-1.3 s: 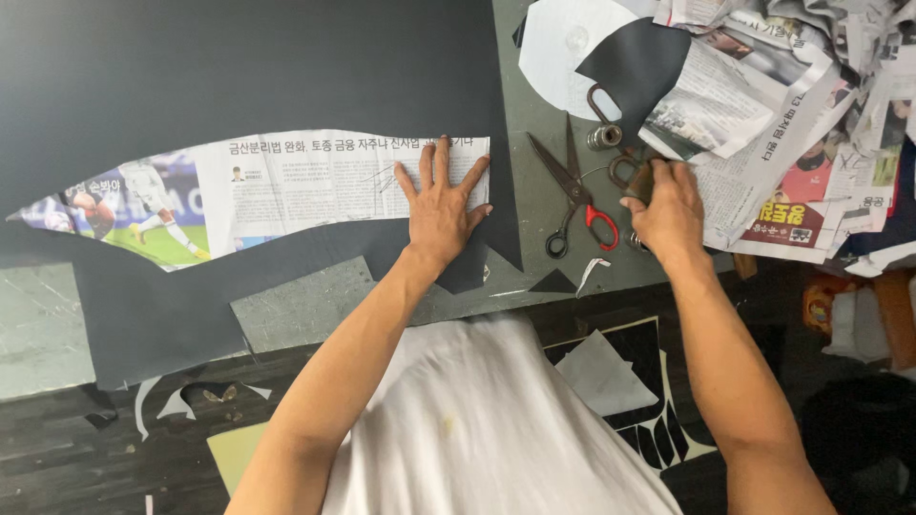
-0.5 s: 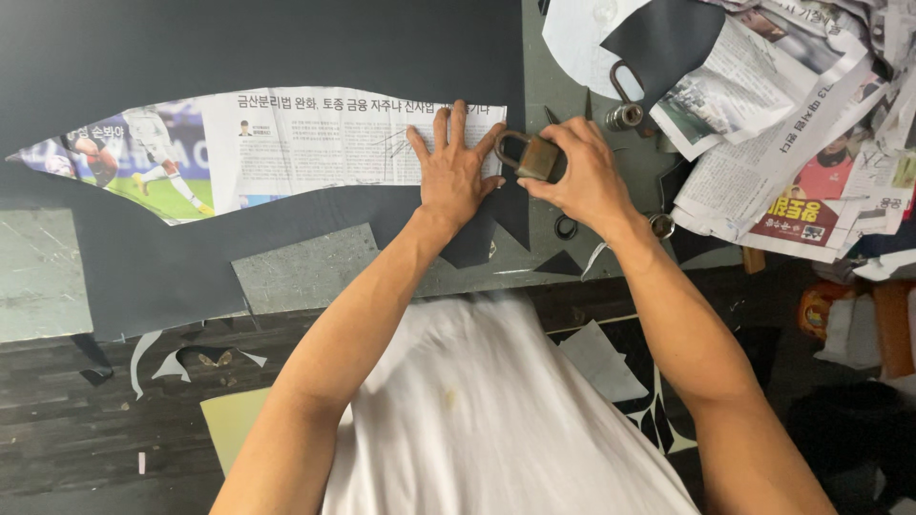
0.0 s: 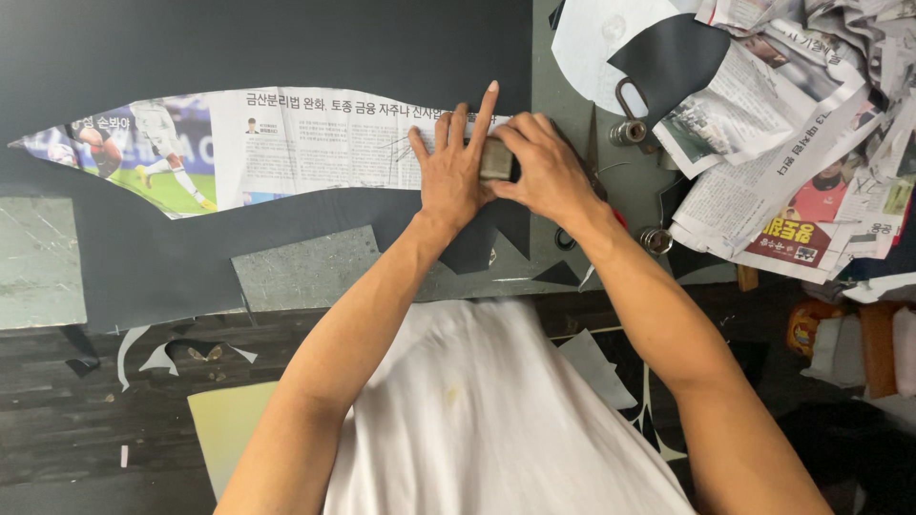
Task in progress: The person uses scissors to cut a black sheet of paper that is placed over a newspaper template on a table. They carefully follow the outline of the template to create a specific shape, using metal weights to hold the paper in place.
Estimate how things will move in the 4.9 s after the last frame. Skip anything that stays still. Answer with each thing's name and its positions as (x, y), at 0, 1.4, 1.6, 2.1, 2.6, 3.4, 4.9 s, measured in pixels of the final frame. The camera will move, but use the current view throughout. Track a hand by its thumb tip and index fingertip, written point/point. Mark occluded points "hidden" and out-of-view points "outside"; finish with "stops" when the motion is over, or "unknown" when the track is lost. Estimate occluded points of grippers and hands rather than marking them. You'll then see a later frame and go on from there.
brass padlock: (495, 159) (456, 156) stops
curved newspaper template: (289, 143) (255, 187) (250, 188) (256, 179) (258, 173) (264, 169) (296, 162)
left hand: (495, 193)/(492, 89) (148, 225)/(86, 200) (135, 234)/(65, 211) (130, 239)/(68, 204) (148, 230)/(75, 193) (154, 228)/(81, 192) (50, 279)/outside
right hand: (494, 189)/(494, 138) (464, 142)/(493, 143) (466, 144)/(480, 138) (465, 143)/(481, 139) (467, 137)/(479, 137) (470, 131)/(480, 134) outside

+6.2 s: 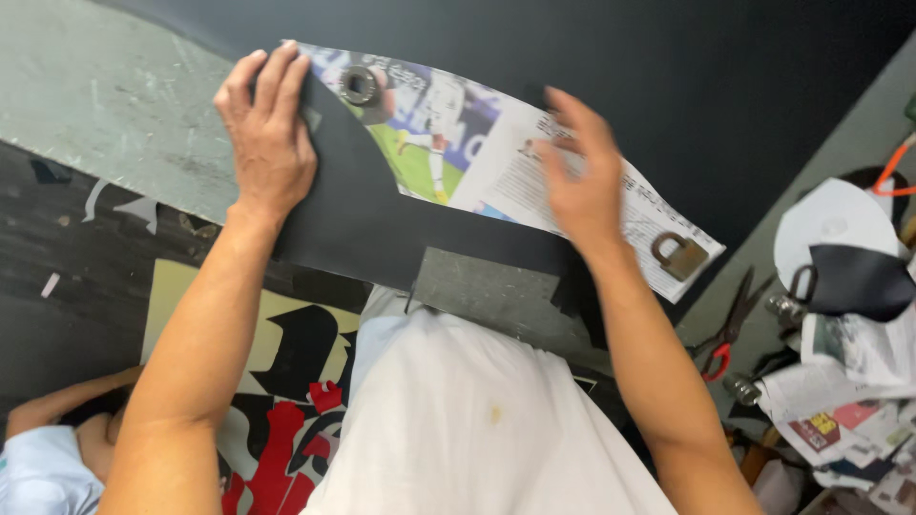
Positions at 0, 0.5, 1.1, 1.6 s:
shiny chrome socket weight: (741, 388) (741, 388) (762, 390) (741, 400)
left hand: (294, 115)/(298, 64) (330, 113)/(318, 73) (553, 219)/(567, 190) (552, 211)/(566, 181)
right hand: (540, 147)/(555, 93) (778, 382)/(798, 375) (757, 379)/(780, 378) (735, 394)/(753, 391)

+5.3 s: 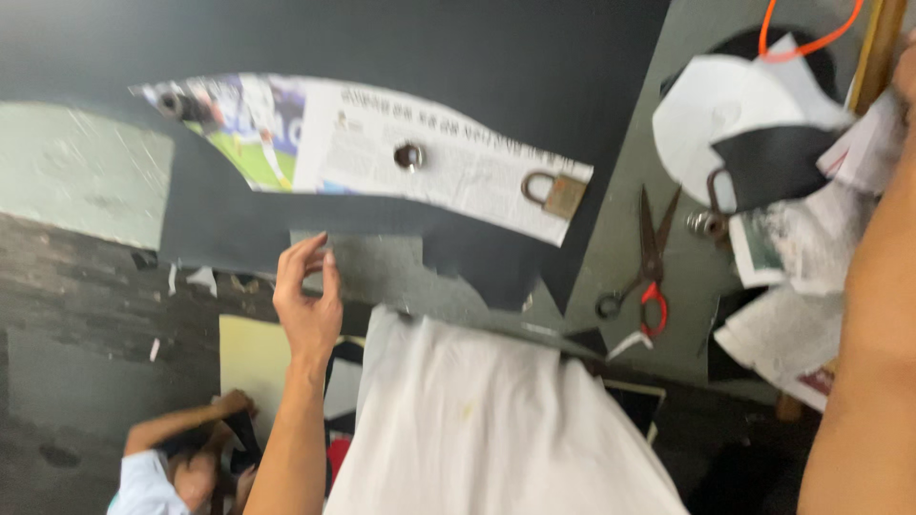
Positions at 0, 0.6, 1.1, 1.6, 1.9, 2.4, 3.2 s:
long metal ruler: hidden hidden hidden (444, 1) (423, 145) (515, 261) (512, 270)
white marking pencil: hidden (734, 75) (646, 223) (697, 334) (508, 370) hidden hidden
left hand: (330, 255)/(324, 234) outside unknown
right hand: (889, 30)/(885, 30) (732, 85)/(739, 70) (646, 220)/(649, 210) (653, 291)/(673, 281) (488, 351)/(503, 345) (472, 427)/(465, 435) (444, 421)/(431, 431)

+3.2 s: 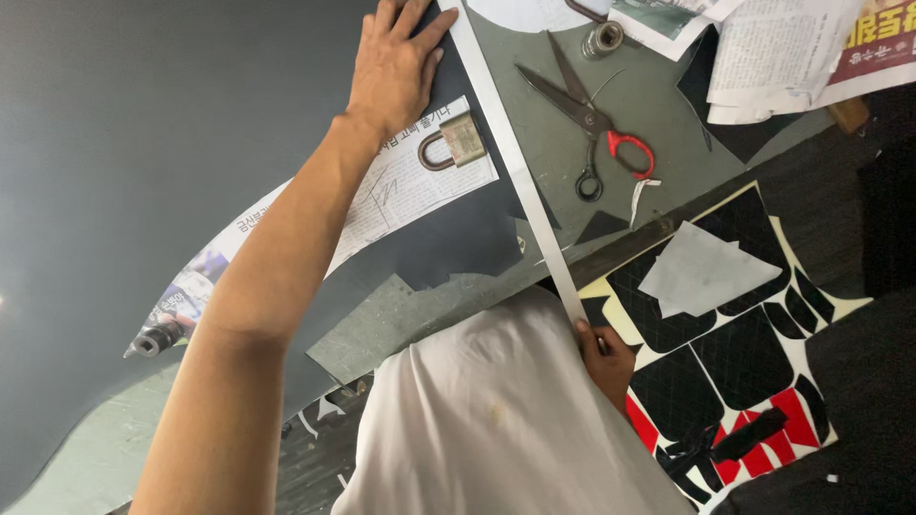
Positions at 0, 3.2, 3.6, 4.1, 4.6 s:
long metal ruler: (504, 143) (508, 140) (556, 132) (250, 26) outside
white marking pencil: hidden (627, 308) (660, 306) outside hidden
left hand: (437, 52)/(453, 13) (449, 12)/outside (422, 138)/(402, 90) (310, 265)/(304, 241) (324, 292)/(320, 270)
right hand: (578, 325)/(574, 341) (608, 328)/(601, 314) (632, 292)/(642, 283) (259, 44)/(236, 4) outside

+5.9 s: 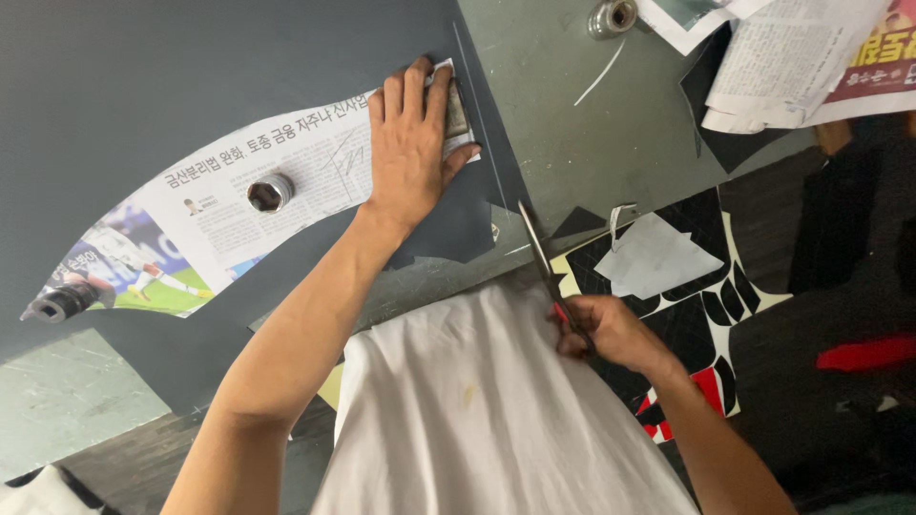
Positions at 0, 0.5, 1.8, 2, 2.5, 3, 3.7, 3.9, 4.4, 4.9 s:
scissors with red and black handles: (551, 283) (528, 268) (517, 246) (519, 248) (513, 229) (504, 211) (490, 165) (490, 163) (486, 154) (482, 129)
right hand: (560, 341)/(551, 315) (516, 320)/(522, 295) (499, 293)/(515, 275) (499, 293)/(516, 273) (495, 278)/(512, 257) (488, 260)/(504, 239) (484, 234)/(500, 216) (485, 232)/(500, 215) (479, 216)/(491, 198) (486, 196)/(498, 177)

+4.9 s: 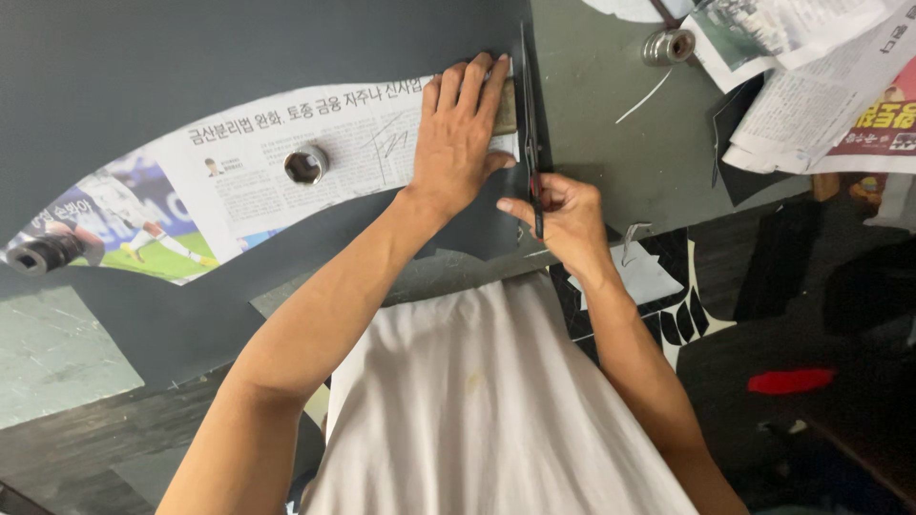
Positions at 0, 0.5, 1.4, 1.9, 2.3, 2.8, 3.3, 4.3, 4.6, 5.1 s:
scissors with red and black handles: (531, 143) (551, 226) (485, 203) (485, 204) (490, 196) (474, 197) (451, 194) (395, 207) (373, 213) (344, 217)
left hand: (505, 166)/(500, 57) (424, 282)/(424, 271) (380, 262)/(364, 261) (376, 257)/(365, 257) (377, 255)/(369, 255) (379, 255)/(369, 252) (380, 255)/(369, 251) (385, 255)/(374, 253) (385, 253)/(375, 252) (397, 255)/(385, 251)
right hand: (505, 206)/(515, 190) (566, 289)/(559, 257) (515, 253)/(516, 218) (509, 251)/(515, 214) (518, 243)/(523, 210) (502, 243)/(508, 208) (481, 241)/(490, 204) (419, 249)/(425, 218) (396, 253)/(403, 223) (367, 256)/(374, 227)

